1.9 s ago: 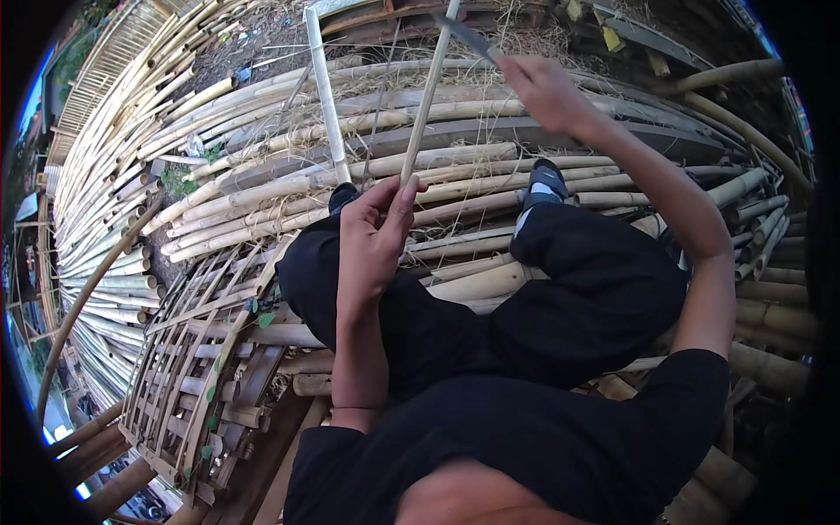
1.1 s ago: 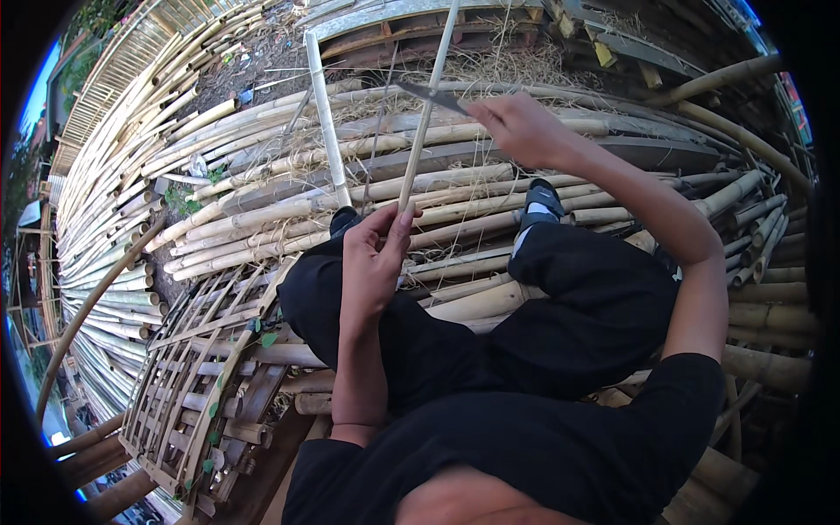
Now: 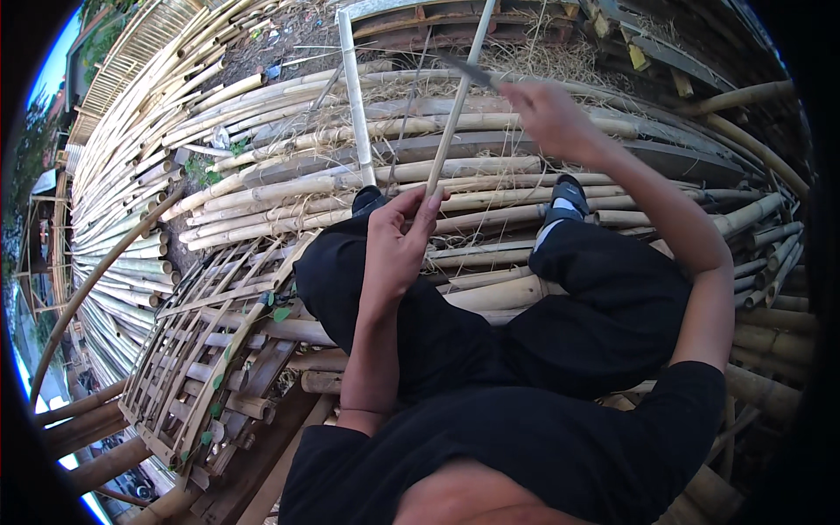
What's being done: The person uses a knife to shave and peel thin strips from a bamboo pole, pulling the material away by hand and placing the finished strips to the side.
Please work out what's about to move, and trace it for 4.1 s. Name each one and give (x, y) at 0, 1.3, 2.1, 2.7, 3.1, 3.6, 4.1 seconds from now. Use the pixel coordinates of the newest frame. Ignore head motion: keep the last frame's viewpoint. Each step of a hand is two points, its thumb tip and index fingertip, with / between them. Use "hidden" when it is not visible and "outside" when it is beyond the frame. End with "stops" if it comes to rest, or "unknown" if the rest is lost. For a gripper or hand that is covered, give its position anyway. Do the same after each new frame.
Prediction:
black-handled knife: (493, 83) (332, 190) (289, 197) (282, 209) (281, 208) (273, 221) (265, 228)
long bamboo strip: (459, 100) (430, 85) (371, 150) (358, 164) (361, 158) (347, 142) (322, 146)
thin pale bamboo strip: hidden hidden hidden (438, 245) (440, 246) (443, 244) (451, 228)
left hand: (440, 197)/(447, 196) (413, 225)/(404, 207) (378, 230)/(377, 216) (370, 236)/(374, 220) (367, 240)/(375, 223) (354, 247)/(362, 227) (334, 264)/(339, 245)
right hand: (504, 89)/(505, 95) (314, 183)/(321, 158) (492, 250)/(496, 247) (508, 261)/(512, 253) (500, 247)/(508, 242) (497, 238)/(502, 240) (465, 241)/(469, 242)

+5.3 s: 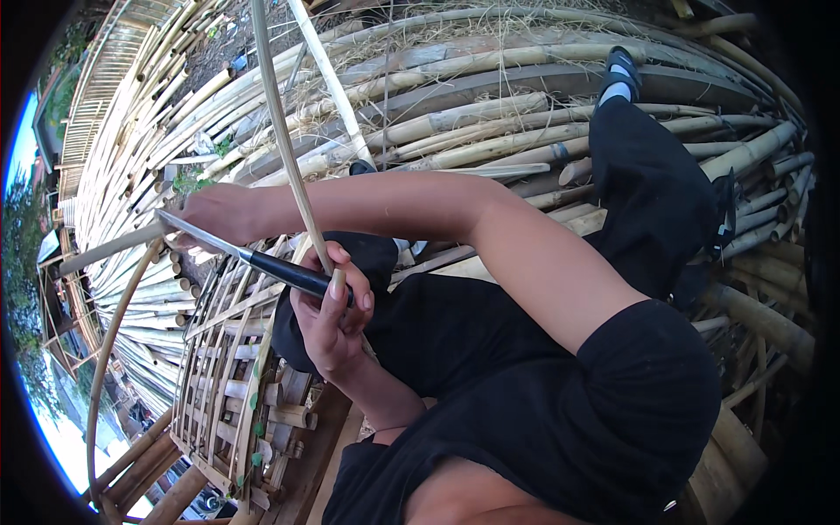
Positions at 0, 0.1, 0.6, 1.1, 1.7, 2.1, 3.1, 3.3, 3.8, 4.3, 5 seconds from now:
black-handled knife: (244, 255) (240, 265) (244, 255) (267, 217) (330, 198) (339, 203) (345, 205) (357, 193) (398, 129) (470, 35) (471, 12)
long bamboo strip: (280, 131) (269, 134) (277, 108) (333, 65) (444, 40) (453, 77) (428, 120) (440, 90) (433, 43) (414, 42) (403, 74)
thin pale bamboo strip: (155, 231) (140, 269) (424, 110) (458, 88) stops
left hand: (330, 284)/(332, 253) (330, 288)/(331, 255) (339, 272)/(335, 241) (379, 239)/(368, 215) (454, 246)/(440, 219) (467, 253)/(450, 228) (457, 251)/(444, 233) (469, 239)/(453, 223) (485, 186)/(459, 160) (428, 129)/(419, 93) (421, 147)/(405, 117)
right hand: (193, 254)/(187, 233) (181, 269)/(173, 254) (373, 204)/(359, 186) outside/(535, 42) (676, 35)/(645, 56) (645, 107)/(643, 86) (525, 88)/(506, 86) (449, 135)/(460, 137) (423, 166)/(429, 129) (488, 49)/(484, 24) (491, 4)/(505, 3)

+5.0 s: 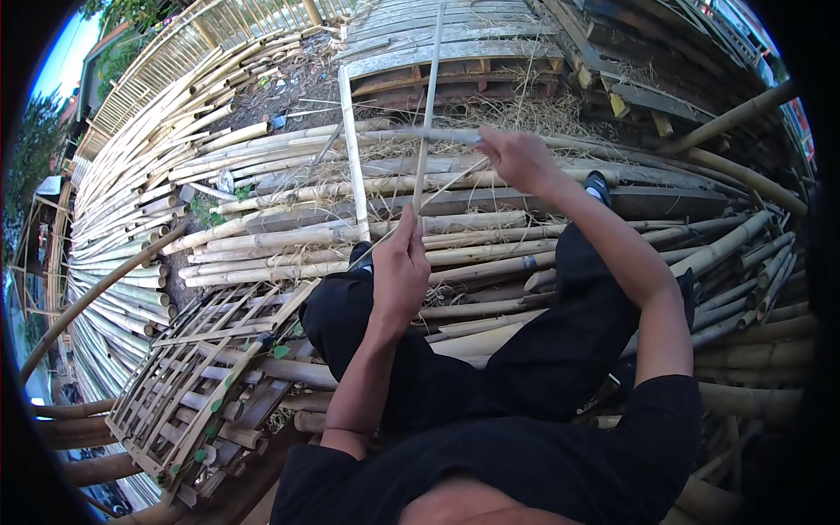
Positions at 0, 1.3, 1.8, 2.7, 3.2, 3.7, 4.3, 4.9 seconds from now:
black-handled knife: (478, 139) (427, 274) (416, 274) stops
long bamboo strip: (420, 177) (417, 208) (402, 211) (402, 221) (408, 219) (408, 215) (408, 211) (403, 207)
smartphone in patterned case: (605, 391) (605, 391) (605, 391) (599, 379) (562, 359) (560, 350) (567, 307) (580, 283)
left hand: (420, 232)/(414, 209) (408, 230)/(427, 228) (391, 229)/(414, 223) (396, 227)/(419, 225) (401, 228)/(424, 225) (399, 229)/(422, 228) stops
right hand: (493, 135)/(503, 135) (451, 288)/(451, 268) (608, 281)/(613, 285) (599, 369)/(613, 361) (552, 381)/(555, 330) (556, 375)/(548, 324) (559, 305)/(556, 301) (576, 277)/(571, 276)

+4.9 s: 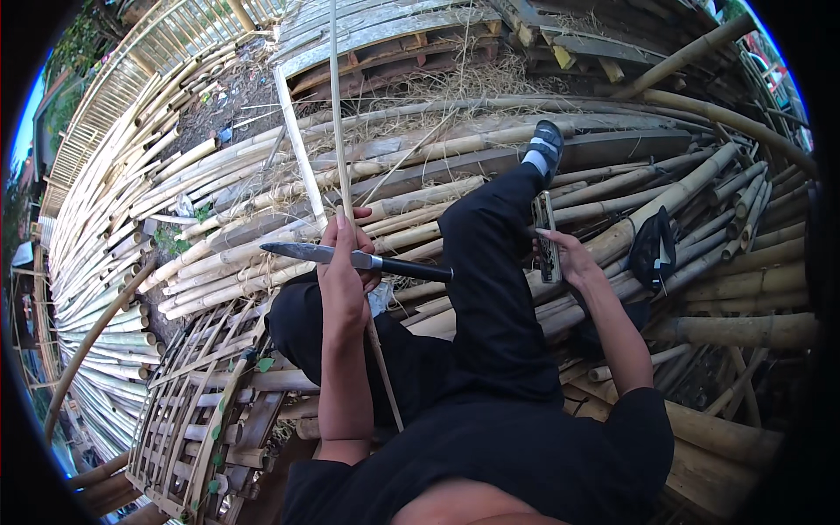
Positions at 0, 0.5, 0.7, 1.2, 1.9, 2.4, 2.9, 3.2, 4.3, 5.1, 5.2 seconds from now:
black-handled knife: (374, 262) (369, 263) (373, 261) (375, 265) (371, 261) (374, 254) (357, 201) (372, 138) (381, 147) (413, 157) (417, 141)
long bamboo strip: (345, 194) (340, 201) (343, 199) (344, 203) (337, 204) (338, 201) (320, 152) (318, 136) (349, 161) (370, 173) (373, 166)
smartphone in patterned case: (546, 238) (554, 180) (555, 184) (592, 271) (601, 322) (630, 288) hidden hidden hidden hidden hidden
left hand: (340, 218)/(365, 211) (335, 217)/(358, 212) (338, 216)/(360, 210) (344, 216)/(368, 210) (336, 219)/(359, 212) (338, 212)/(361, 205) (317, 150)/(347, 147) (347, 135)/(348, 134) (349, 171)/(368, 156) (373, 174)/(387, 179) (375, 175)/(389, 179)
right hand: (544, 232)/(538, 232) (557, 204)/(576, 170) (558, 207)/(576, 173) (591, 288)/(618, 262) (594, 327)/(623, 308) (617, 278)/(638, 259) (383, 223)/(378, 197) (368, 157)/(380, 150) (388, 145)/(422, 171) (412, 164)/(428, 160) (415, 145)/(434, 144)

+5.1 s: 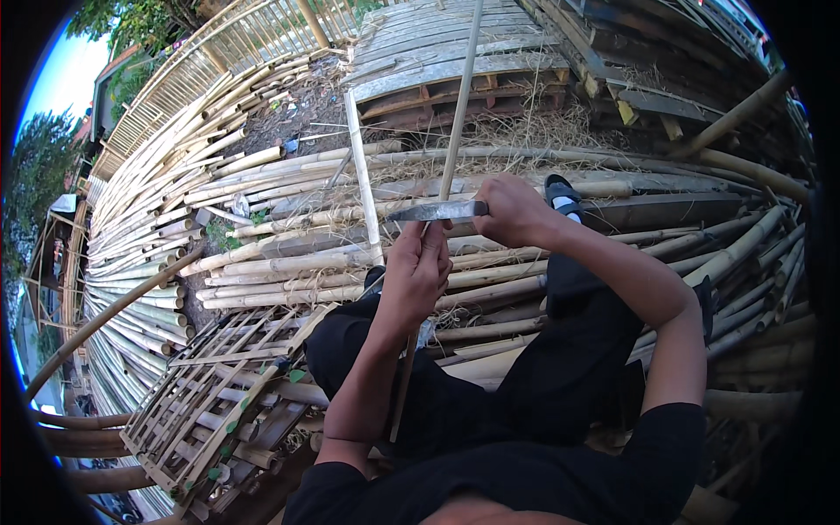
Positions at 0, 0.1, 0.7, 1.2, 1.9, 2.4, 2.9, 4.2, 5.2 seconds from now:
black-handled knife: (478, 207) (483, 191) (475, 208) (474, 205) (531, 140) (506, 172) (504, 187) (484, 224) (525, 177)
long bamboo strip: (437, 220) (441, 214) (431, 222) (439, 228) (427, 226) (464, 225) (443, 224) (446, 234) (482, 234)
left hand: (440, 222)/(452, 228) (442, 223)/(454, 229) (436, 224)/(445, 222) (442, 228)/(448, 233) (436, 234)/(444, 230) (465, 241)/(468, 243) (447, 233)/(458, 233) (454, 240)/(458, 233) (485, 244)/(487, 250)
right hand: (477, 214)/(492, 212) (481, 195)/(499, 196) (460, 215)/(479, 218) (476, 203)/(484, 205) (508, 132)/(518, 166) (472, 170)/(468, 191) (478, 189)/(496, 204) (482, 224)/(492, 226) (492, 181)/(496, 195)

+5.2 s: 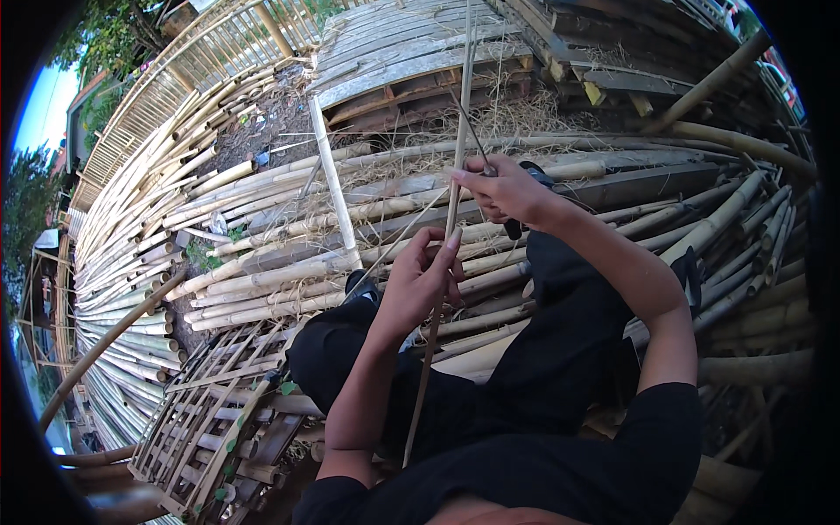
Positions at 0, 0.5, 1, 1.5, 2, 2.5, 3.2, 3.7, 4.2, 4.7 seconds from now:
black-handled knife: (488, 168) (489, 187) (468, 214) (509, 145) (526, 127) (482, 152) (467, 145) (464, 162) (456, 176) (457, 165)
long bamboo strip: (450, 230) (428, 228) (436, 233) (444, 237) (449, 238) (438, 230) (429, 227) (428, 227) (422, 233) (418, 236)
left hand: (454, 239)/(458, 245) (437, 221)/(445, 225) (446, 226)/(446, 223) (453, 233)/(461, 229) (452, 239)/(468, 241) (435, 229)/(447, 248) (426, 228)/(436, 244) (424, 228)/(435, 246) (422, 231)/(430, 246) (420, 235)/(427, 253)
right hand: (456, 175)/(461, 189) (466, 191)/(473, 196) (457, 207)/(474, 213) (493, 144)/(507, 155) (506, 122)/(519, 144) (466, 151)/(479, 162) (458, 149)/(463, 159) (448, 163)/(467, 167) (446, 171)/(466, 179) (454, 154)/(466, 159)

